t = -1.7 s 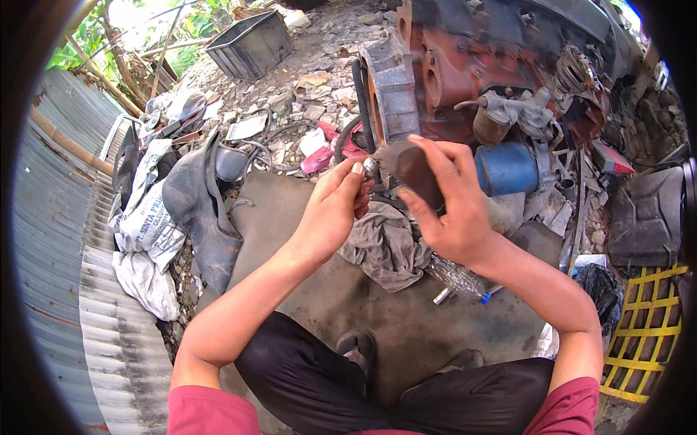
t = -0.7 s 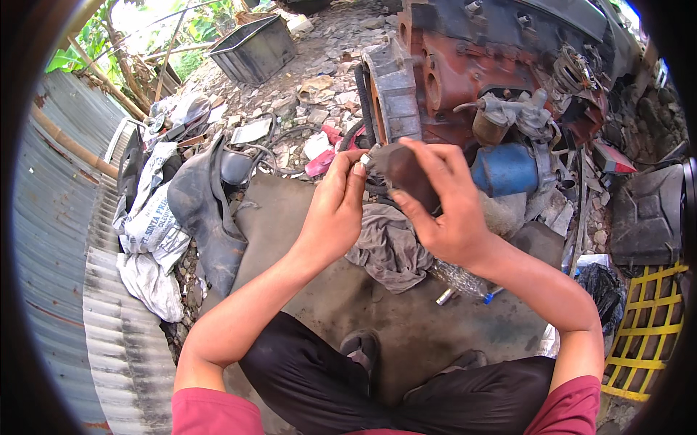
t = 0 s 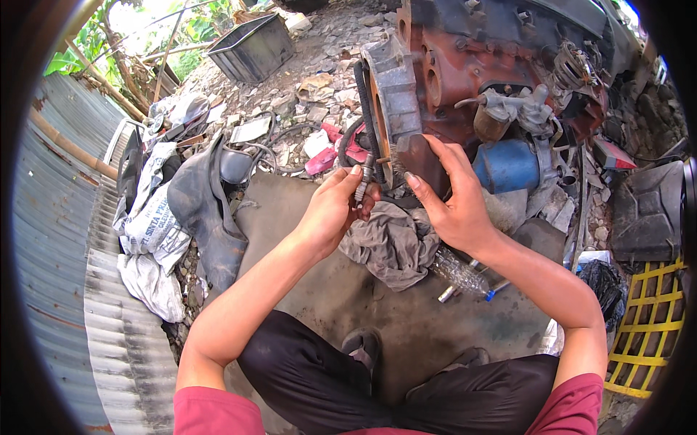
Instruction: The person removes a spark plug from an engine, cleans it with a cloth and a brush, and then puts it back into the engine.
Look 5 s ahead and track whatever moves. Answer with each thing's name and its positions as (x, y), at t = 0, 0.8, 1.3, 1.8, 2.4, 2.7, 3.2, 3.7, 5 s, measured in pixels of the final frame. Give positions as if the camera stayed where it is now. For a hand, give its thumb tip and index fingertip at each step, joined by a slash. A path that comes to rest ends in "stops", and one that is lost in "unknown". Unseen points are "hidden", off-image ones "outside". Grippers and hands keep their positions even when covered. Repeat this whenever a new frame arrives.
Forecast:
spark plug: (365, 178) (370, 194) (388, 226) (381, 202) (389, 201) (394, 201) (383, 177) (377, 185) hidden
wooden wire brush: (420, 166) (450, 279) (417, 344) stops
grey cloth rag: (389, 246) (389, 246) (404, 252) (398, 240) (399, 245) (424, 242) (404, 233) (394, 240) (403, 242)
left hand: (358, 164)/(371, 176) (364, 182)/(376, 187) (388, 213)/(394, 219) (386, 209)/(381, 205) (382, 219)/(382, 202) (405, 209)/(391, 189) (388, 188)/(394, 200) (388, 188)/(393, 189) (390, 206)/(399, 206)
right hand: (414, 179)/(422, 139) (417, 274)/(421, 259) (412, 270)/(405, 250) (420, 191)/(406, 204) (396, 201)/(390, 207) (413, 175)/(403, 206) (409, 184)/(394, 192) (409, 192)/(395, 205) (400, 195)/(404, 193)

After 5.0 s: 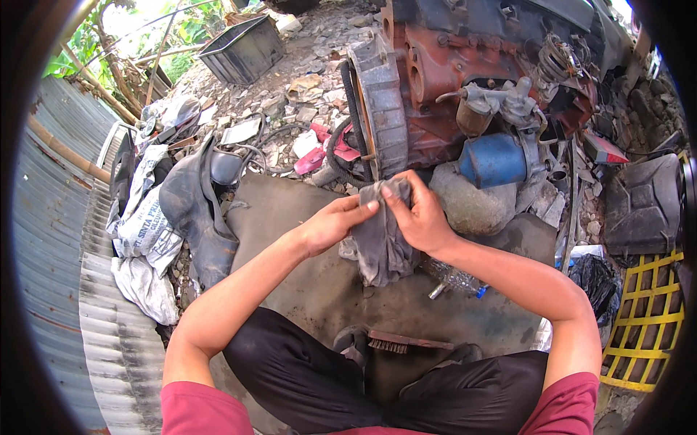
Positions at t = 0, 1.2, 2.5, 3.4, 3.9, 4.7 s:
grey cloth rag: (382, 234) (378, 234) (390, 266) (378, 253) (378, 251) (394, 239)
left hand: (376, 202)/(386, 202) (371, 200)/(372, 207) (381, 226)/(368, 240) (378, 215)/(361, 230) (374, 206)/(362, 230) (334, 168)/(339, 187)
right hand: (385, 191)/(390, 189) (391, 202)/(386, 208) (384, 248)/(374, 215) (374, 232)/(374, 216) (375, 233)/(369, 217) (399, 189)/(389, 190)

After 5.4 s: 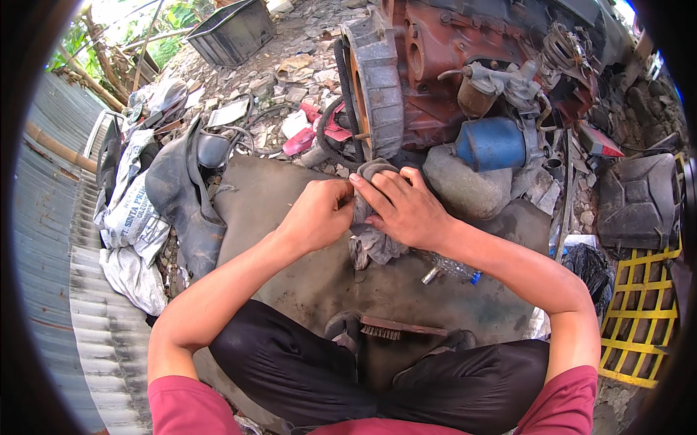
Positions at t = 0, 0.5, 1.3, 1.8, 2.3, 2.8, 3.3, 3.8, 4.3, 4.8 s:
spark plug: hidden hidden (355, 169) (409, 122) (596, 42) (553, 24) (544, 24) stops
left hand: (347, 203)/(345, 203) (332, 204)/(332, 202) (336, 169)/(340, 153) (380, 126)/(383, 112) outside outside outside outside outside outside
right hand: (373, 224)/(355, 178) (358, 220)/(345, 173) (378, 197)/(379, 173) (428, 140)/(426, 110) (607, 59)/(609, 49) (558, 28)/(560, 26) (548, 27)/(548, 25) (543, 25)/(551, 32) (544, 19)/(554, 34) (548, 23)/(558, 35)

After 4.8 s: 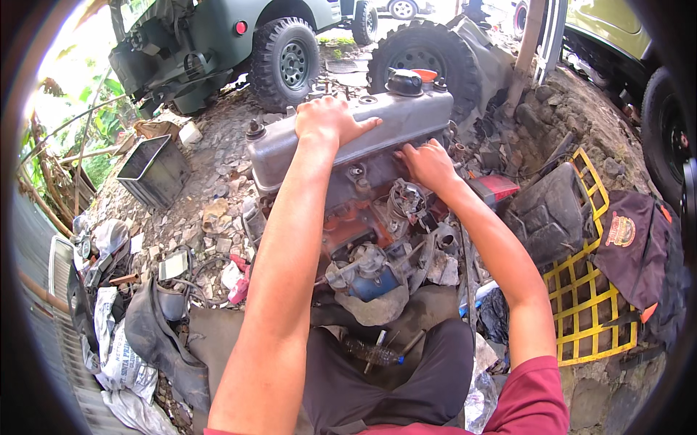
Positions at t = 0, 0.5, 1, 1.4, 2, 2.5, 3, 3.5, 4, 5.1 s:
right hand: (400, 155)/(412, 158) (401, 153)/(412, 156) (406, 159)/(407, 150) (406, 159)/(409, 159) (409, 164)/(410, 162) (418, 163)/(406, 156) (408, 158)/(412, 159) stops

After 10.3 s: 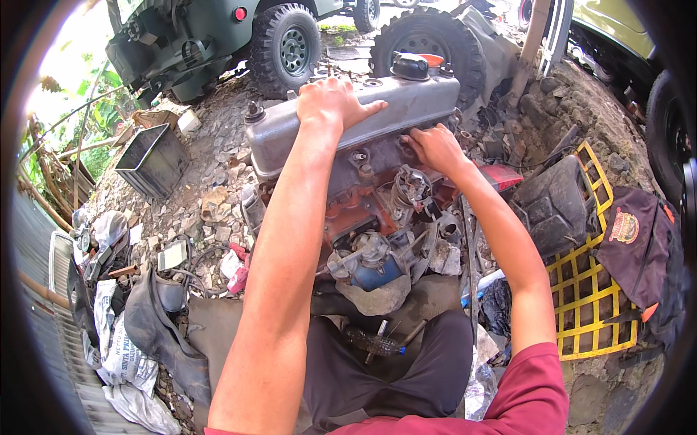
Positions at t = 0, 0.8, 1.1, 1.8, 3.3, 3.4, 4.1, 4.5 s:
spark plug: (405, 139) (405, 137) (406, 140) (403, 139) hidden hidden (407, 141) (413, 197)
right hand: (407, 142)/(416, 140) (408, 140)/(416, 141) (407, 139)/(415, 140) (410, 143)/(410, 136) (413, 147)/(406, 137) (413, 147)/(406, 137) (414, 141)/(411, 135) (420, 201)/(423, 199)

